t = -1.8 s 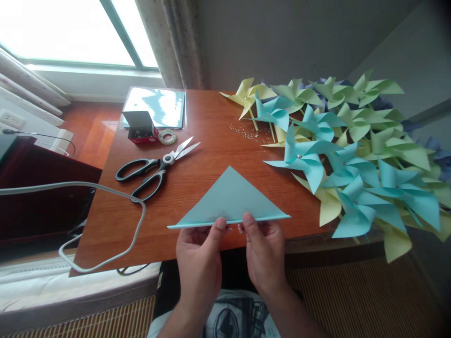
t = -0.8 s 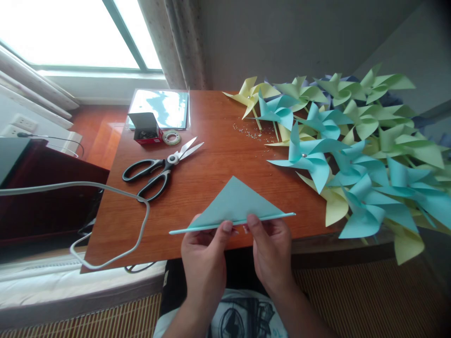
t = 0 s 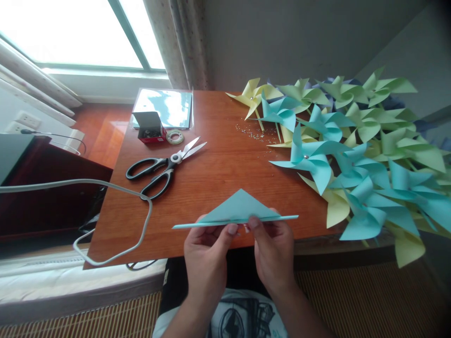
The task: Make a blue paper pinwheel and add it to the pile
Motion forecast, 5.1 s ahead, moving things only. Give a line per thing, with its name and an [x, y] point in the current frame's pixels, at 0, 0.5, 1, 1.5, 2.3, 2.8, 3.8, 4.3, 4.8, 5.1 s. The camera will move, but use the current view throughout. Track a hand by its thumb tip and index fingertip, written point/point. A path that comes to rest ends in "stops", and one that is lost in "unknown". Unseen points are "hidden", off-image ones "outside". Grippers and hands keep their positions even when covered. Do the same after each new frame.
blue paper sheet / rolled stick: [238, 210] [235, 208] [240, 209] [238, 207] [241, 224] [241, 222] [236, 228] [221, 237] [205, 215] [220, 223]
left hand: [234, 223]/[227, 218] [231, 211]/[224, 211] [238, 216]/[231, 214] [234, 211]/[229, 212] [241, 228]/[235, 227] [240, 227]/[237, 225] [239, 231]/[237, 229] [241, 237]/[241, 233] [217, 221]/[209, 220] [229, 227]/[224, 227]
right hand: [249, 218]/[252, 220] [246, 217]/[250, 213] [251, 211]/[254, 217] [247, 216]/[254, 209] [254, 215]/[257, 231] [251, 218]/[254, 224] [254, 220]/[256, 230] [252, 216]/[250, 231] outside [238, 229]/[234, 234]

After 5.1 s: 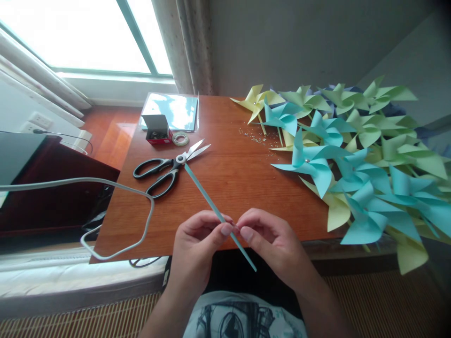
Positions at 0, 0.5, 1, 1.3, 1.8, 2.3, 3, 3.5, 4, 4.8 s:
blue paper sheet / rolled stick: [223, 221] [225, 220] [224, 221] [222, 223] [242, 246] [239, 237] [238, 222] [243, 219] [245, 212] [194, 195]
left hand: [231, 225]/[227, 225] [232, 223]/[228, 222] [232, 225]/[232, 223] [231, 230]/[233, 228] [232, 237]/[241, 235] [231, 237]/[238, 238] [235, 226]/[242, 224] [231, 223]/[245, 222] [244, 221]/[249, 213] [197, 199]/[202, 199]
right hand: [240, 227]/[236, 232] [234, 239]/[233, 240] [235, 239]/[231, 240] [240, 232]/[238, 236] [250, 223]/[244, 222] [263, 223]/[247, 234] [249, 224]/[243, 227] [251, 221]/[247, 227] [252, 218]/[249, 221] [233, 190]/[227, 185]

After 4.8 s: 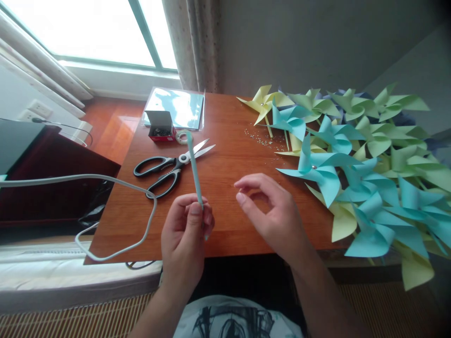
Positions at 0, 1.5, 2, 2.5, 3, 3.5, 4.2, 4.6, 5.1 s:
blue paper sheet / rolled stick: [199, 199] [223, 202] [239, 203] [234, 202] [241, 208] [246, 212] [250, 211] [247, 212] [250, 210]
small roll of clear tape: [183, 137] [242, 194] [257, 216] [256, 216] [261, 217] stops
left hand: [202, 204]/[207, 204] [224, 209]/[226, 206] [241, 211]/[240, 206] [238, 209]/[238, 206] [247, 215]/[243, 214] [252, 221]/[249, 219] [248, 227]/[249, 220] [249, 223]/[248, 219] [246, 227]/[250, 220]
right hand: [240, 196]/[234, 190] [244, 204]/[244, 204] [254, 231]/[250, 221] [256, 226]/[245, 223] [251, 231]/[254, 228] [257, 222]/[253, 242] [255, 226]/[252, 241] [255, 226]/[257, 246] [255, 223]/[253, 240]

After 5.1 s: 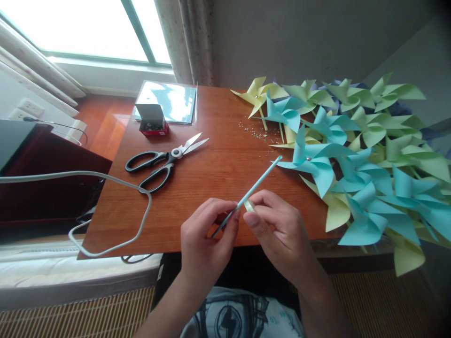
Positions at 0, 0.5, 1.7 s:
right hand: [244, 214]/[243, 231] [245, 215]/[245, 229] [243, 211]/[247, 219]

